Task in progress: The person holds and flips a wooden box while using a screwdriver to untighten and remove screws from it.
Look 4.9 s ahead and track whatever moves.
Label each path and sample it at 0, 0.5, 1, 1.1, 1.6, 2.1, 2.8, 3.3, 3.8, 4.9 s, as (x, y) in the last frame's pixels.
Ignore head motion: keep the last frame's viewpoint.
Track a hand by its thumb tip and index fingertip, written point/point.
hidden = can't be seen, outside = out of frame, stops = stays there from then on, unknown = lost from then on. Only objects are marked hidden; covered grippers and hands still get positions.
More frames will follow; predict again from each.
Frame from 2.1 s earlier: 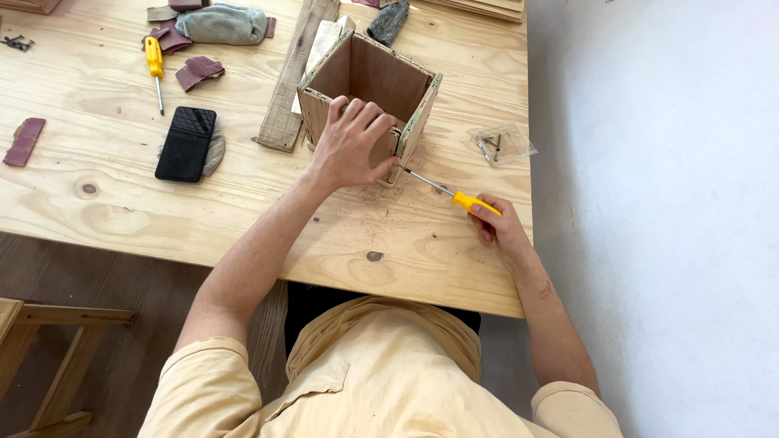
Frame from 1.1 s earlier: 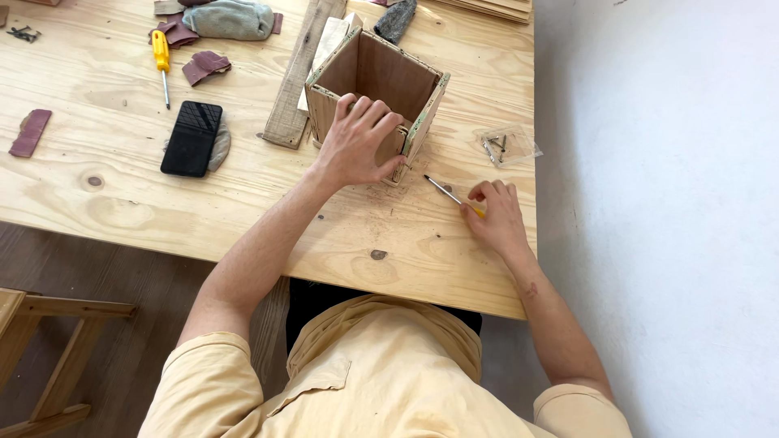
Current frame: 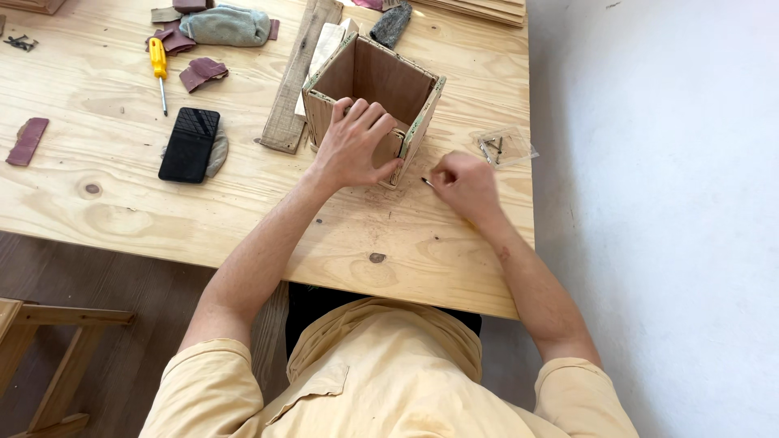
yellow-handled screwdriver: (453, 203) (453, 203) (458, 188) stops
small metal screw: (457, 157) (497, 148) hidden hidden hidden hidden hidden hidden hidden hidden
left hand: (395, 163)/(392, 128) (394, 164)/(392, 129) (396, 163)/(392, 128) (395, 164)/(392, 128) (396, 163)/(394, 128) (397, 164)/(394, 128) (405, 156)/(391, 127) (415, 143)/(389, 133) (415, 142)/(389, 134) (395, 154)/(395, 129)
right hand: (431, 175)/(434, 175) (498, 153)/(497, 148) (469, 196)/(466, 188) (471, 193)/(468, 186) (474, 191)/(469, 184) (475, 183)/(459, 184) (474, 193)/(478, 179) (487, 182)/(480, 203) (477, 189)/(481, 197) (484, 184)/(477, 202)

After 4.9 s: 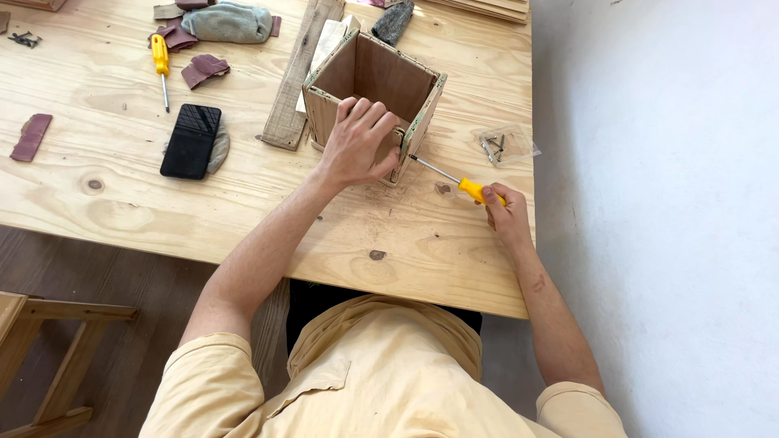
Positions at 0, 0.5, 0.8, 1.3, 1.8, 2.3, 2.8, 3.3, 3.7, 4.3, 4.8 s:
right hand: (485, 183)/(478, 200) (480, 188)/(482, 187) (483, 186)/(480, 199) (473, 192)/(488, 182) (478, 195)/(483, 204) (477, 194)/(484, 189) (491, 187)/(475, 204) (482, 191)/(479, 202) (485, 189)/(477, 208) (480, 197)/(492, 190) (477, 194)/(479, 195)

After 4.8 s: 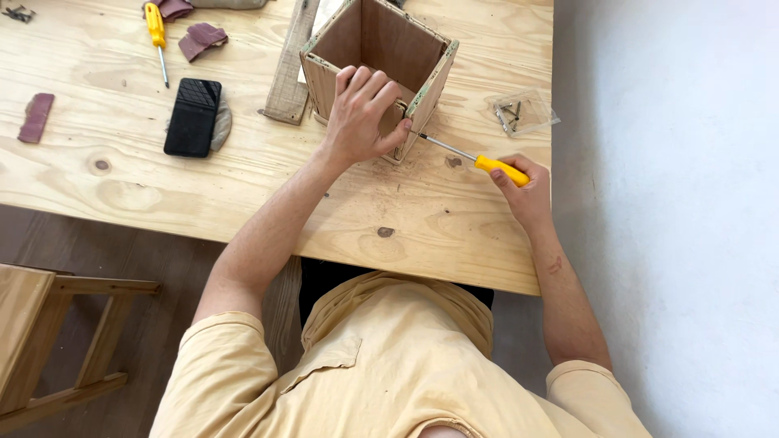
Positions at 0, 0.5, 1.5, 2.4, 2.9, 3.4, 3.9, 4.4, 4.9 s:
yellow-handled screwdriver: (475, 159) (475, 159) (463, 172) (456, 192) (456, 192) (456, 192) (455, 190) (484, 156) (483, 157)
left hand: (408, 118)/(392, 104) (408, 118)/(393, 106) (407, 118)/(390, 105) (413, 125)/(398, 105) (411, 123)/(397, 104) (412, 124)/(398, 105) (410, 123)/(396, 104) (409, 132)/(395, 104) (408, 135)/(396, 103)
right hand: (490, 167)/(493, 168) (502, 159)/(493, 170) (479, 176)/(490, 174) (418, 143)/(421, 140) (416, 137)/(418, 138) (419, 137)/(417, 144) (458, 213)/(467, 188) (497, 164)/(494, 153) (501, 158)/(491, 163)

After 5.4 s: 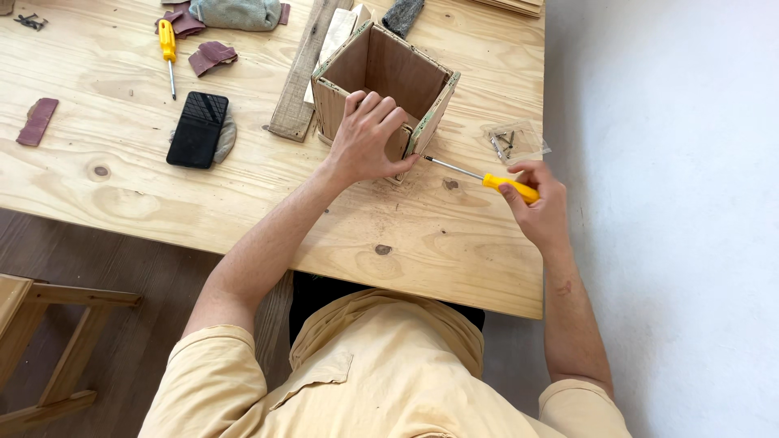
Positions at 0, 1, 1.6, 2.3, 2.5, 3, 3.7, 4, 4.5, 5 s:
yellow-handled screwdriver: (482, 178) (475, 203) (473, 206) (472, 210) (472, 210) (472, 210) (468, 196) (475, 120) (479, 122) (458, 150)
left hand: (410, 157)/(402, 125) (415, 143)/(401, 125) (416, 144)/(403, 125) (413, 79)/(412, 77) (414, 70)/(453, 43) (413, 68)/(424, 67) (388, 112)/(402, 84) (391, 69)/(353, 21) (393, 111)/(355, 41) (396, 133)/(325, 54)
right hand: (502, 183)/(510, 171) (486, 214)/(491, 206) (418, 154)/(415, 161) (505, 135)/(510, 125) (498, 140)/(504, 127) (483, 146)/(486, 134) (483, 208)/(485, 206) (467, 129)/(452, 134) (468, 135)/(452, 139) (448, 162)/(440, 166)

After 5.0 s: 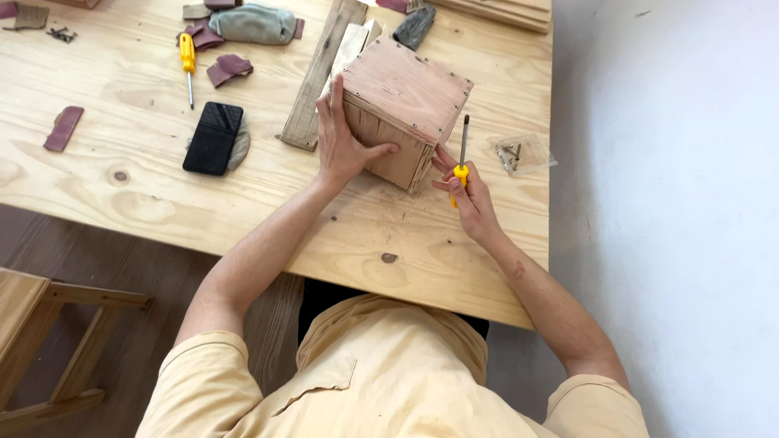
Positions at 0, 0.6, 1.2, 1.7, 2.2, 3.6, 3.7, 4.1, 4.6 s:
yellow-handled screwdriver: (463, 164) (466, 215) (456, 215) (457, 215) (455, 216) (464, 209) stops
left hand: (402, 147)/(335, 72) (425, 172)/(424, 130) (423, 171)/(422, 129) stops
right hand: (452, 176)/(445, 180) (471, 227)/(472, 216) (464, 223)/(461, 214) (465, 222)/(462, 214) (466, 217)/(456, 221) (490, 208)/(478, 213) (485, 214)/(481, 209) (487, 213)/(498, 207) (483, 217)/(498, 208)

